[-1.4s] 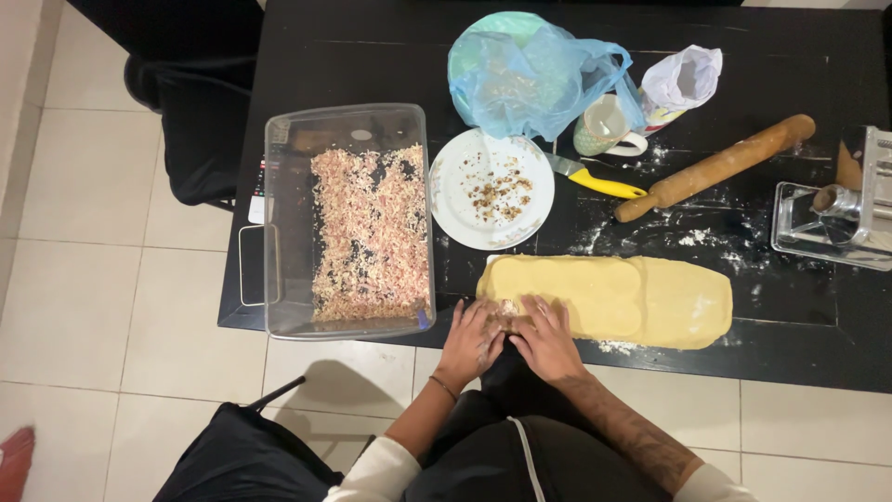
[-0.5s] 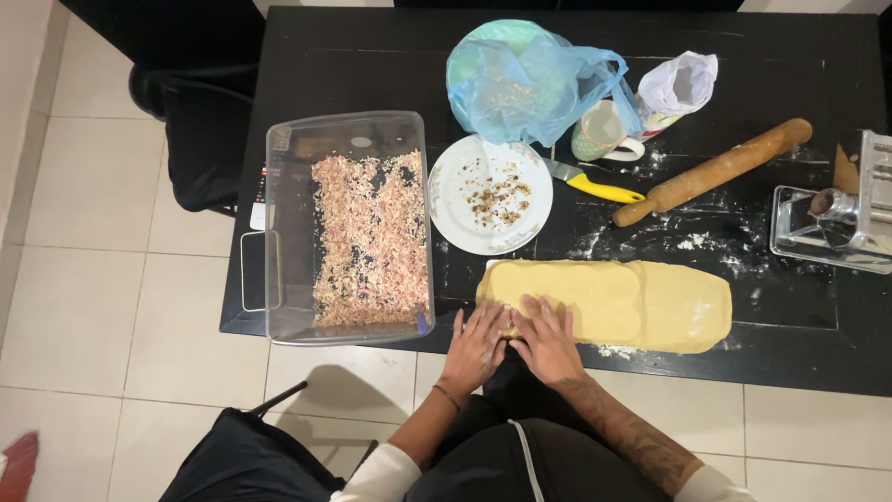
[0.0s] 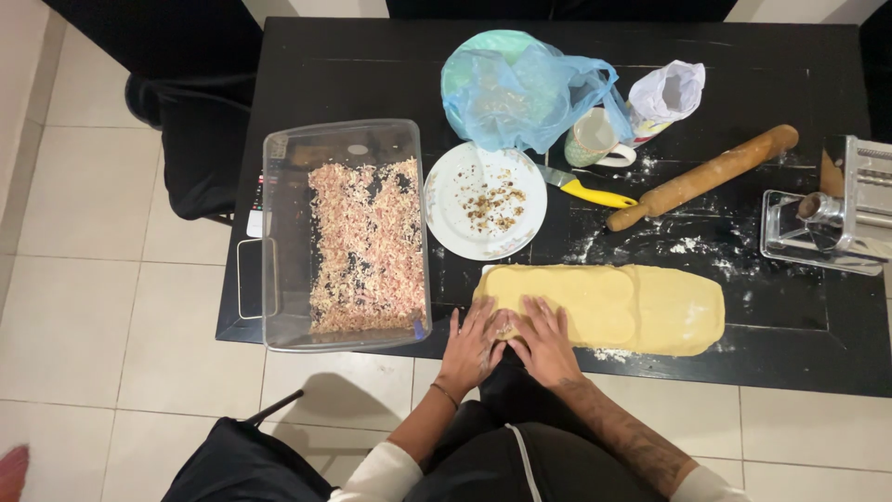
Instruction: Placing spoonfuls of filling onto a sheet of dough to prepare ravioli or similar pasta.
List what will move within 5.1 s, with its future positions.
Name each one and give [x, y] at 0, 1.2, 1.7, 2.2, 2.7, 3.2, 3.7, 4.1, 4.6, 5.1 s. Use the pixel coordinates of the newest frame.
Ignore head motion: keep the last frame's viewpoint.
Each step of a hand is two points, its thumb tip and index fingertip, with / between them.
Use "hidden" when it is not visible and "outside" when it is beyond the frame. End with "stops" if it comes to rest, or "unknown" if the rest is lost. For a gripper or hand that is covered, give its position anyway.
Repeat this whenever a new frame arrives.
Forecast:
blue-handled spoon: [418, 330] [418, 330] [418, 330] [418, 330] hidden hidden hidden [343, 258] [385, 309] [370, 295]
left hand: [502, 345]/[505, 310] [497, 357]/[495, 319] [499, 356]/[502, 320] [503, 350]/[506, 320] [354, 312]/[345, 297] [293, 317]/[291, 307] [286, 315]/[277, 307] [291, 315]/[280, 307] [283, 318]/[276, 309] [303, 309]/[300, 295]
right hand: [511, 342]/[513, 313] [514, 352]/[516, 331] [515, 350]/[517, 323] [530, 336]/[527, 319] [411, 334]/[409, 328] [427, 316]/[430, 313] [339, 204]/[334, 203] [348, 249]/[343, 258] [395, 298]/[391, 301] [378, 287]/[374, 291]

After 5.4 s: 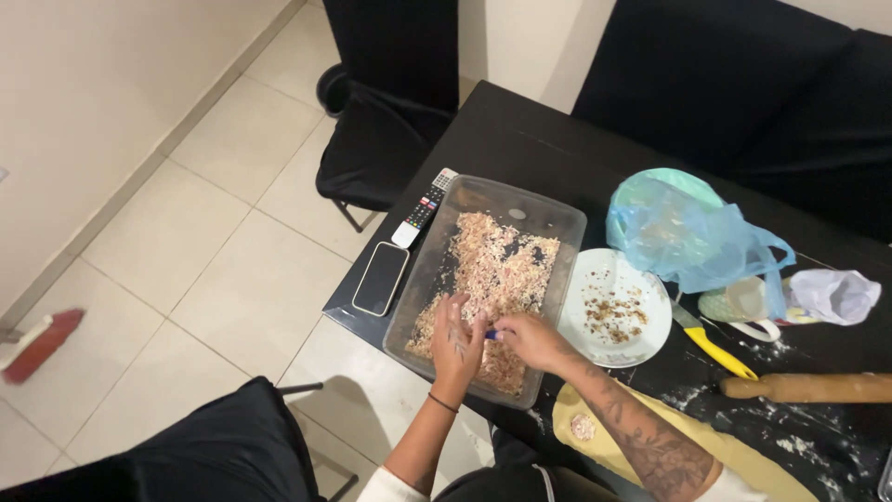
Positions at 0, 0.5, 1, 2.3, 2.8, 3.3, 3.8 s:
blue-handled spoon: [491, 335] [490, 336] [496, 333] [507, 339] [512, 344] [611, 378] [607, 410]
spoonful of pink filling: hidden hidden hidden hidden hidden [590, 357] [596, 392]
left hand: [480, 313]/[466, 297] [468, 308]/[472, 287] [445, 301]/[450, 277] [505, 312]/[503, 289] [516, 321]/[507, 284] [571, 343]/[560, 307] [611, 391]/[610, 358]
right hand: [497, 336]/[495, 333] [504, 338]/[496, 337] [508, 342]/[504, 335] [520, 349]/[515, 343] [528, 353]/[522, 345] [634, 393]/[625, 385] [625, 421]/[621, 415]

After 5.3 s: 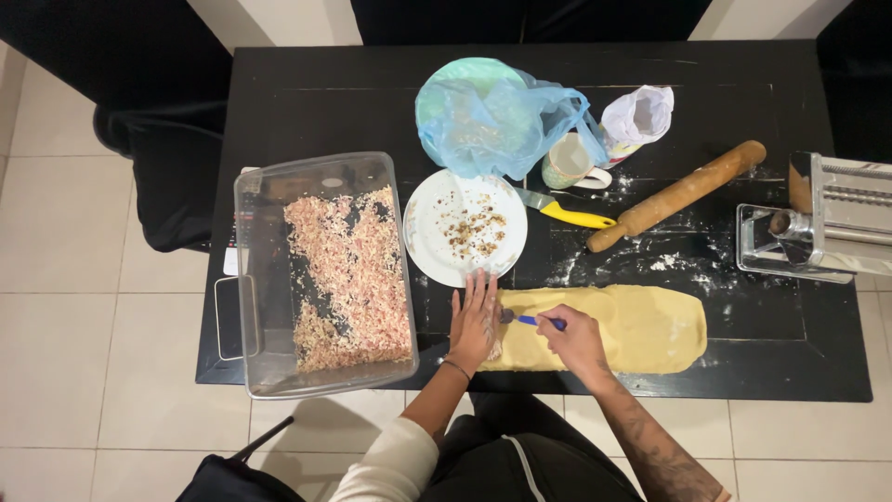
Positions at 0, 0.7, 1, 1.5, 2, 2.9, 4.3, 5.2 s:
blue-handled spoon: [528, 319] [531, 320] [536, 319] [402, 341] [397, 351] stops
left hand: [496, 308]/[493, 275] [497, 306]/[479, 272] [480, 310]/[462, 281] [461, 335]/[444, 308] [469, 339]/[457, 307] [480, 341]/[486, 312] stops
right hand: [538, 320]/[539, 319] [544, 320]/[544, 320] [554, 320]/[552, 320] [406, 355]/[405, 344] [477, 337]/[477, 325] [499, 320]/[501, 316] [499, 342]/[497, 323] [494, 335]/[494, 314]

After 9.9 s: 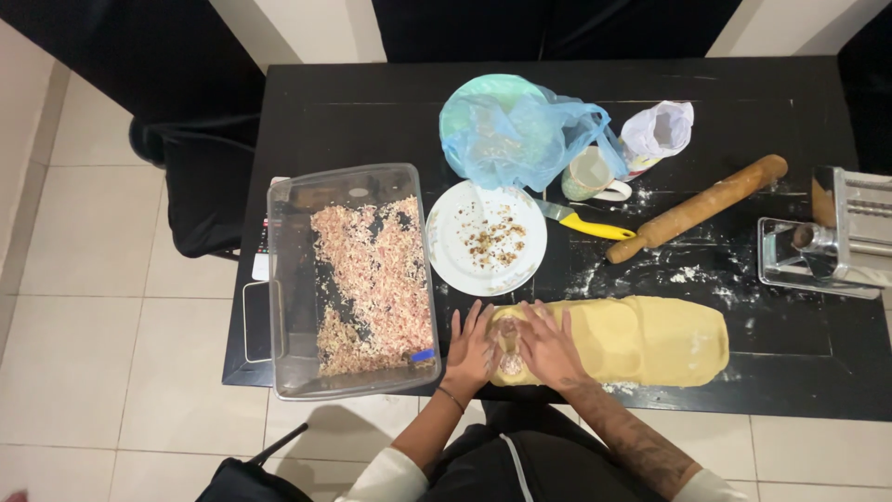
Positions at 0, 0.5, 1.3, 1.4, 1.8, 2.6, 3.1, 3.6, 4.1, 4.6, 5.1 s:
left hand: [499, 348]/[501, 322] [501, 351]/[501, 320] [503, 353]/[502, 321] [503, 351]/[503, 320] [499, 328]/[497, 324] [470, 321]/[470, 315] [467, 320]/[469, 314] [467, 323]/[469, 316] [468, 326]/[470, 320] [476, 336]/[477, 329] [493, 347]/[494, 323]
right hand: [520, 343]/[519, 324] [517, 341]/[507, 320] [520, 339]/[517, 323] [519, 337]/[517, 326] [514, 320]/[519, 314] [477, 264]/[476, 260] [479, 266]/[480, 264] [473, 262]/[470, 259] [471, 261]/[467, 256] [501, 340]/[498, 333] [509, 341]/[505, 334]

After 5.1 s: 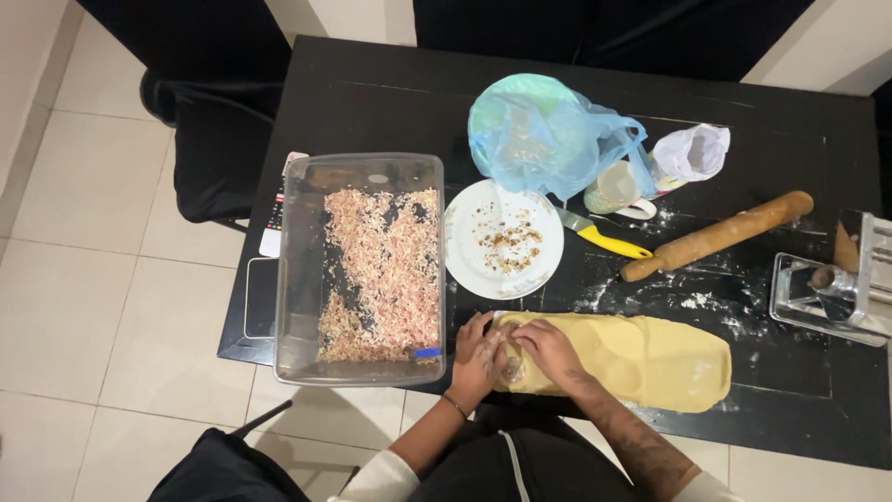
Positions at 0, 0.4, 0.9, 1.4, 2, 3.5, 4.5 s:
left hand: [504, 348]/[508, 324] [505, 346]/[510, 325] [497, 345]/[506, 321] [498, 351]/[506, 327] [502, 355]/[508, 331] [507, 359]/[514, 342] [507, 351]/[515, 323]
right hand: [519, 343]/[516, 336] [532, 332]/[533, 323] [519, 335]/[520, 329] [518, 337]/[520, 332] [535, 356]/[526, 343] [521, 342]/[515, 323] [535, 349]/[527, 331]

